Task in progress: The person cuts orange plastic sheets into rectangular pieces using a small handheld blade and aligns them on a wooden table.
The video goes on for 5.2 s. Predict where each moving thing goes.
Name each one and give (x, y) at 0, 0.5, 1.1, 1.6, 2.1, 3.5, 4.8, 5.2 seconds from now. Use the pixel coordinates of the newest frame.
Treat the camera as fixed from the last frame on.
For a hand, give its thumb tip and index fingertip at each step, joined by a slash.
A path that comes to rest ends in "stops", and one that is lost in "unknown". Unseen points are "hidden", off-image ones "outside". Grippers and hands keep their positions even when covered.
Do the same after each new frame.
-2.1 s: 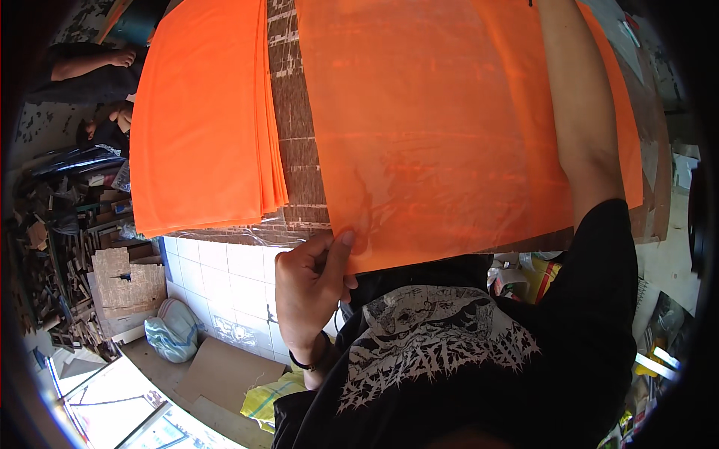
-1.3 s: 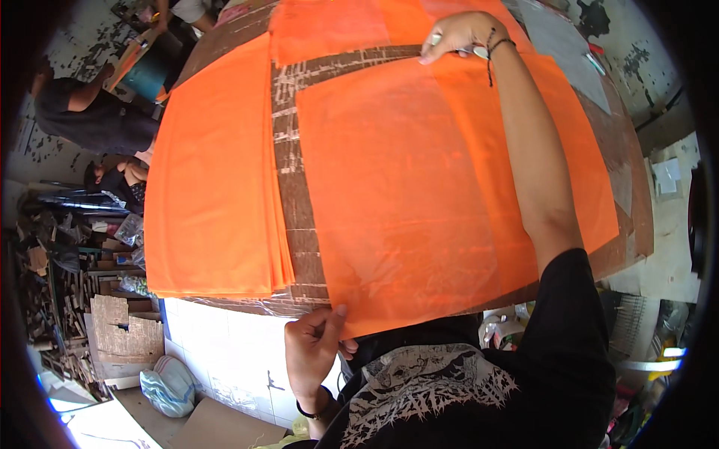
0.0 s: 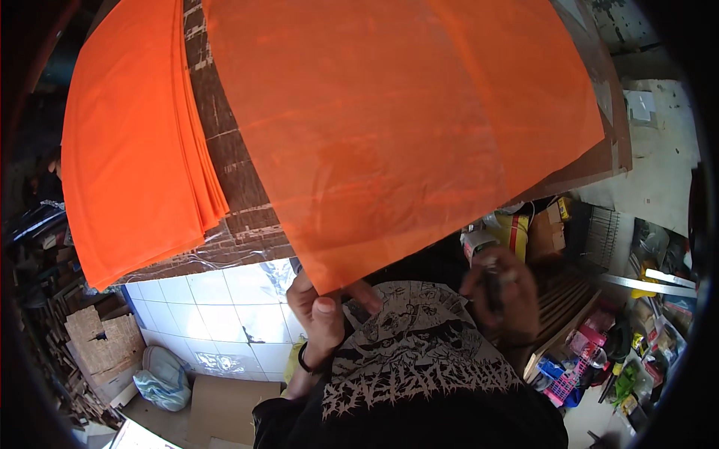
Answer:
orange fabric sheet: (404, 101) (403, 119) (393, 134) (390, 135) (389, 137) (487, 103) (403, 77) (413, 91)
clear plastic sheet: (359, 112) (358, 127) (358, 143) (355, 145) (355, 148) (478, 135) (427, 150) (438, 160)
small metal stapler: (492, 286) (442, 270) (443, 266) (440, 268) (437, 269) (622, 166) hidden (485, 272)
left hand: (327, 282)/(349, 263) (406, 248)/(415, 244) (416, 244)/(423, 229) (421, 246)/(429, 234) (422, 246)/(430, 235) (475, 233)/(484, 221) (445, 238)/(462, 240) (459, 236)/(457, 254)
right hand: (510, 280)/(478, 247) (452, 249)/(425, 251) (452, 245)/(428, 244) (446, 237)/(424, 234) (441, 240)/(424, 231) (628, 158)/(618, 159) (626, 136)/(609, 132) (503, 270)/(474, 240)

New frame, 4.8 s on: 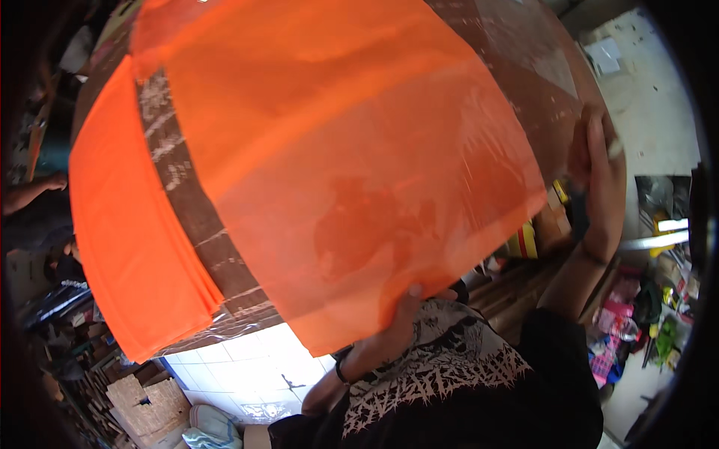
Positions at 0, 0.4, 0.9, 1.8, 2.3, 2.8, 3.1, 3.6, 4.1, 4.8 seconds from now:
orange fabric sheet: (343, 140) (351, 154) (347, 164) (350, 172) (348, 172) (354, 169) (404, 155) (401, 102) (326, 154) (345, 172)
clear plastic sheet: (382, 202) (392, 211) (387, 212) (386, 214) (385, 215) (391, 218) (467, 218) (489, 160) (427, 122) (422, 143)
small metal stapler: hidden (459, 301) (459, 303) (459, 299) (457, 296) (539, 236) (593, 199) (601, 98) (514, 24) (555, 224)
left hand: (413, 280)/(434, 274) (422, 278)/(431, 289) (429, 277)/(442, 278) (440, 277)/(450, 275) (439, 276)/(454, 274) (417, 329)/(423, 280) (310, 308)/(380, 267) (266, 186)/(292, 164) (364, 284)/(401, 278) (420, 279)/(432, 274)
right hand: (585, 117)/(569, 116) (472, 299)/(448, 271) (470, 287)/(442, 279) (462, 279)/(443, 268) (459, 281)/(445, 268) (520, 217)/(528, 211) (582, 192)/(574, 163) (589, 84)/(573, 54) (503, 19)/(499, 27) (525, 216)/(539, 213)

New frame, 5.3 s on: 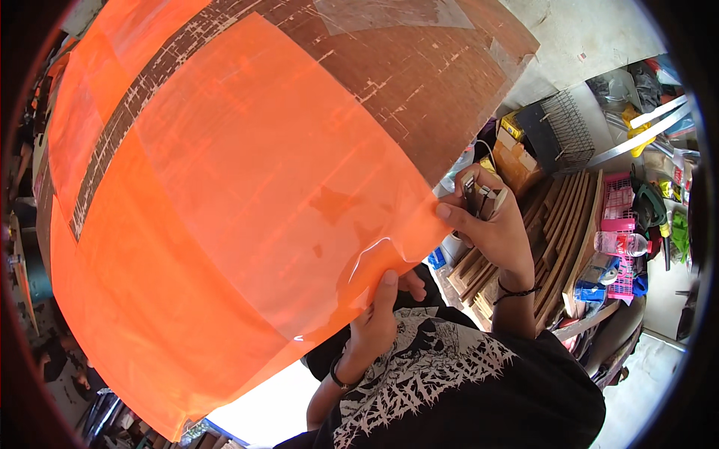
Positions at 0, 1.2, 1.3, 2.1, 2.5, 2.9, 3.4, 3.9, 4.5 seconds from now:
orange fabric sheet: (225, 230) (230, 235) (230, 238) (242, 251) (248, 264) (252, 263) (246, 259) (246, 226) (246, 225)
clear plastic sheet: (286, 174) (288, 177) (287, 180) (313, 202) (323, 208) (328, 203) (326, 204) (315, 165) (306, 141)
small metal stapler: (481, 199) (485, 212) (488, 211) (404, 316) (404, 314) (405, 312) (410, 296) (486, 204) (504, 155)
left hand: (386, 269)/(409, 261) (341, 292)/(363, 270) (343, 292)/(364, 272) (371, 295)/(384, 291) (378, 291)/(385, 282) (383, 292)/(387, 282) (381, 292)/(387, 285) (346, 323)/(365, 314) (212, 421)/(205, 395)
right hand: (440, 207)/(458, 194) (447, 214)/(462, 202) (455, 209)/(463, 204) (402, 293)/(382, 284) (401, 292)/(381, 275) (399, 289)/(382, 275) (422, 264)/(395, 262) (454, 203)/(467, 182) (470, 163)/(480, 141)

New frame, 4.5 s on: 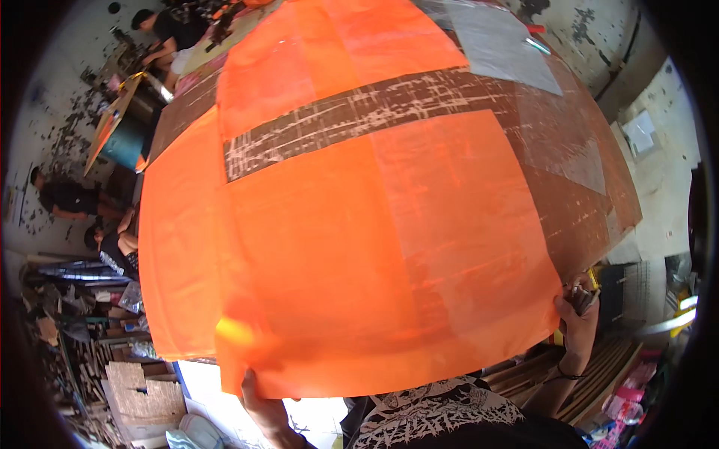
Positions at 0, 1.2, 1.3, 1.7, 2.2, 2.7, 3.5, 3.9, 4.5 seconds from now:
orange fabric sheet: (388, 253) (430, 209) (432, 208) (432, 208) (432, 208) (432, 208) (432, 208) (432, 208) (426, 214)
clear plastic sheet: (472, 224) (522, 179) stops
clear plastic sheet: (562, 140) (583, 130) (596, 131) (553, 128) (368, 239) (357, 242) (369, 232) stops
small metal stapler: (582, 297) (610, 149) (622, 147) (637, 176) (478, 274) (458, 258) (542, 305) (598, 275) (572, 300)
left hand: (247, 372)/(253, 349) (388, 270)/(386, 200) (396, 261)/(396, 191) (401, 168)/(399, 151) (251, 165)/(294, 165) (325, 209)/(306, 154) (317, 155)/(286, 122) (316, 152)/(289, 126) (308, 140)/(292, 138)
right hand: (560, 294)/(572, 282) (602, 149)/(613, 138) (617, 146)/(626, 139) (608, 147)/(621, 151) (444, 269)/(464, 253) (447, 263)/(456, 251) (522, 282)/(530, 284) (588, 255)/(606, 241) (559, 268)/(564, 283)

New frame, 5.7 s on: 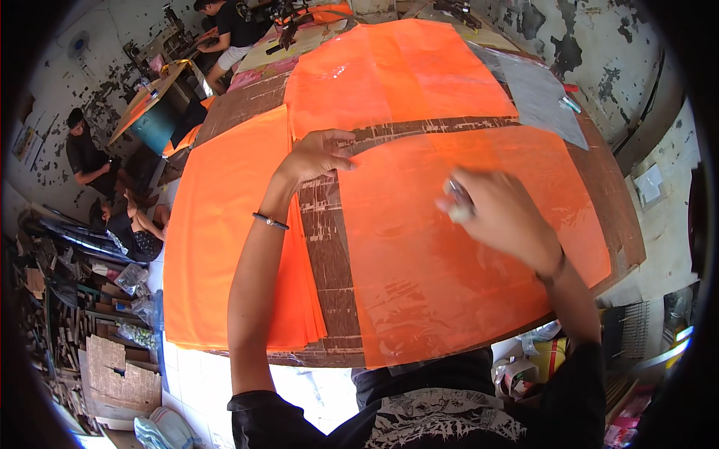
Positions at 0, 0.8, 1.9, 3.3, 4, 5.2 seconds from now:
clear plastic sheet: (556, 208) (561, 197) (567, 204) (572, 208) (574, 211) hidden
small metal stapler: (460, 201) (424, 116) (435, 119) (451, 113) stops
left hand: (356, 164)/(352, 136) (362, 143)/(364, 144) (360, 140)/(358, 147) (358, 144)/(352, 154) (360, 143)/(351, 156) (362, 145)/(355, 148)
right hand: (450, 203)/(464, 193) (408, 135)/(424, 123) (428, 138)/(439, 124) (444, 137)/(456, 122) (443, 131)/(458, 120) (442, 130)/(455, 122)

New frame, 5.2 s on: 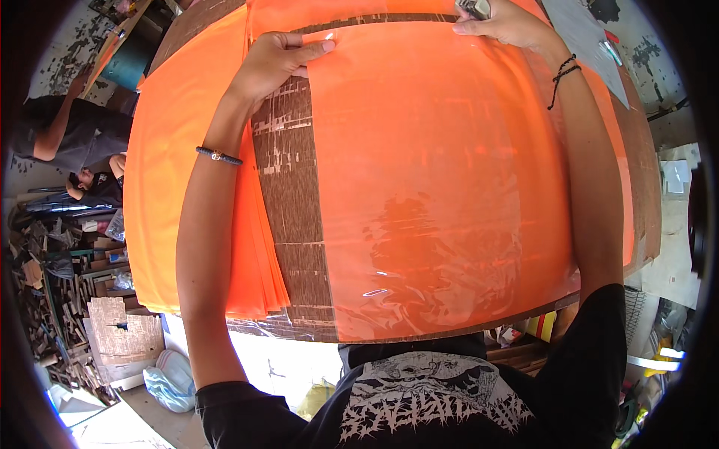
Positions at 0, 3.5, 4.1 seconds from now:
orange fabric sheet: (472, 174) (475, 189) (489, 173)
clear plastic sheet: (416, 185) (424, 202) (422, 181)
left hand: (336, 41)/(328, 47) (341, 297)/(340, 325) (339, 202)/(333, 224)

